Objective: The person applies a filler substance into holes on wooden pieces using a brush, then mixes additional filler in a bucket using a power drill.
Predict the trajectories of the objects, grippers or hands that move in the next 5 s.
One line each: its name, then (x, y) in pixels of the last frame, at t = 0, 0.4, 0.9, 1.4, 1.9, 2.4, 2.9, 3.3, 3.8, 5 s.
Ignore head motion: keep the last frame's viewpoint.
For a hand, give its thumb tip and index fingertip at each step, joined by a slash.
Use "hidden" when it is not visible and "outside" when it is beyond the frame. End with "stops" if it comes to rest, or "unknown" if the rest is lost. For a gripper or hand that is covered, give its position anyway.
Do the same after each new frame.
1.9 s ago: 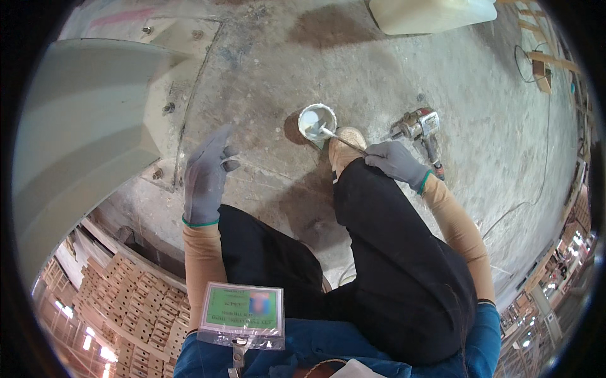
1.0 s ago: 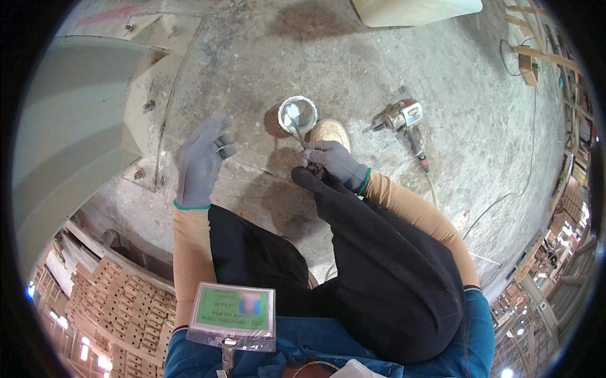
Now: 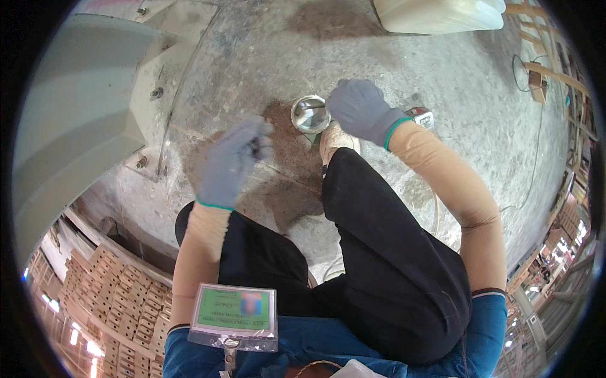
metal mixing rod with paddle: (322, 107) (311, 131) (313, 137) (314, 139) (320, 142) (316, 130) (319, 127) (319, 121) (319, 129) (312, 135)
gray power drill with red label: (421, 118) (421, 118) (415, 125) (403, 128) (382, 203) (368, 177) (356, 185) (363, 166) (347, 190) (345, 195)
left hand: (248, 128)/(262, 121) (313, 135)/(322, 134) (314, 137)/(325, 139) (319, 131)/(329, 136) (327, 129)/(333, 134) (321, 131)/(331, 132) (332, 156)/(349, 148) (336, 144)/(344, 136) (325, 149)/(347, 153) (316, 153)/(340, 151)
right hand: (345, 113)/(347, 110) (328, 163)/(327, 143) (414, 141)/(411, 126) (398, 157)/(399, 156) (390, 217)/(389, 181) (383, 198)/(386, 172) (374, 192)/(382, 176) (373, 189)/(380, 166) (375, 195)/(386, 183) (372, 196)/(381, 182)

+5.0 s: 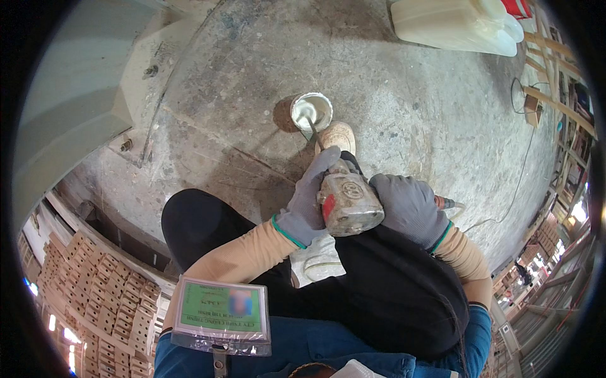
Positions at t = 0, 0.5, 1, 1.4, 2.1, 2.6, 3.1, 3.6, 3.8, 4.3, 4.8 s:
left hand: (319, 154)/(343, 154) (327, 152)/(353, 157) (328, 143)/(348, 147) (330, 135)/(352, 147) (313, 147)/(342, 157) (315, 150)/(341, 157) (328, 156)/(346, 157) (319, 145)/(343, 149) (326, 144)/(349, 149) (321, 143)/(343, 152) (316, 148)/(340, 146)
right hand: (370, 202)/(379, 189) (379, 202)/(388, 190) (378, 194)/(388, 182) (383, 189)/(389, 179) (378, 197)/(383, 188) (374, 198)/(380, 191) (379, 205)/(387, 196) (373, 195)/(379, 188) (378, 197)/(384, 188) stops

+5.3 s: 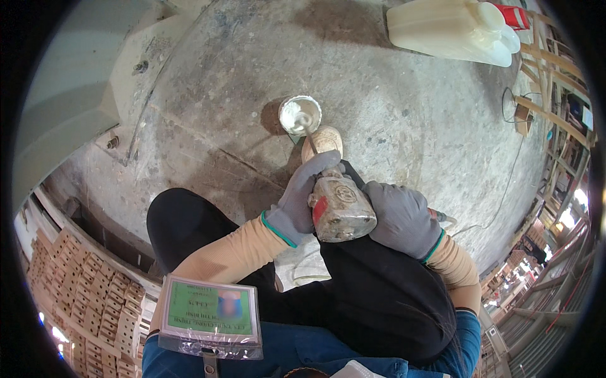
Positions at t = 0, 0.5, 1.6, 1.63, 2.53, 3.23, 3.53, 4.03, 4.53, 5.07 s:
metal mixing rod with paddle: (310, 140) (299, 128) (306, 126) (306, 127) (310, 131) (305, 130) (301, 130) (301, 130) (299, 138) (300, 134)
gray power drill with red label: (343, 206) (326, 200) (328, 196) (328, 198) (330, 201) (326, 201) (325, 200) (326, 198) (328, 205) (327, 210)
left hand: (315, 157)/(336, 156) (299, 151)/(320, 150) (302, 148)/(324, 146) (303, 148)/(325, 145) (306, 151)/(328, 150) (304, 152)/(325, 150) (298, 153)/(317, 147) (295, 150)/(320, 146) (301, 158)/(321, 153) (304, 159)/(320, 158)
right hand: (367, 213)/(374, 198) (358, 203)/(363, 193) (365, 204)/(369, 193) (366, 203)/(370, 192) (364, 203)/(368, 196) (361, 201)/(365, 196) (359, 199)/(364, 192) (360, 200)/(365, 191) (361, 204)/(365, 197) (361, 207)/(364, 200)

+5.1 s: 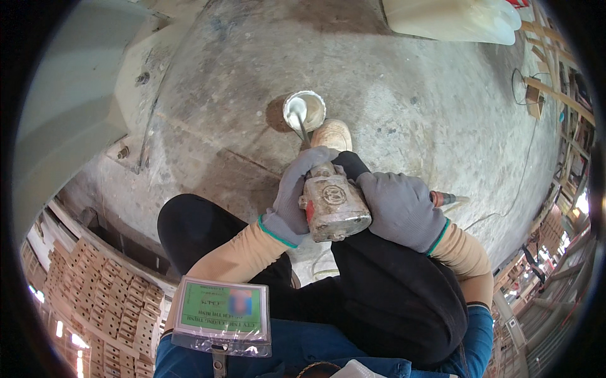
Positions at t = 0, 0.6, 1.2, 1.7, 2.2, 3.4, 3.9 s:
left hand: (309, 155)/(326, 153) (315, 146)/(336, 144) (306, 163)/(326, 156) (318, 154)/(338, 146) (310, 147)/(333, 148) (308, 144)/(340, 144) (298, 154)/(326, 156)
right hand: (370, 201)/(373, 193) (374, 193)/(380, 186) (369, 202)/(374, 199) (379, 201)/(384, 191) (370, 194)/(374, 186) (375, 198)/(371, 174) (363, 204)/(366, 191)

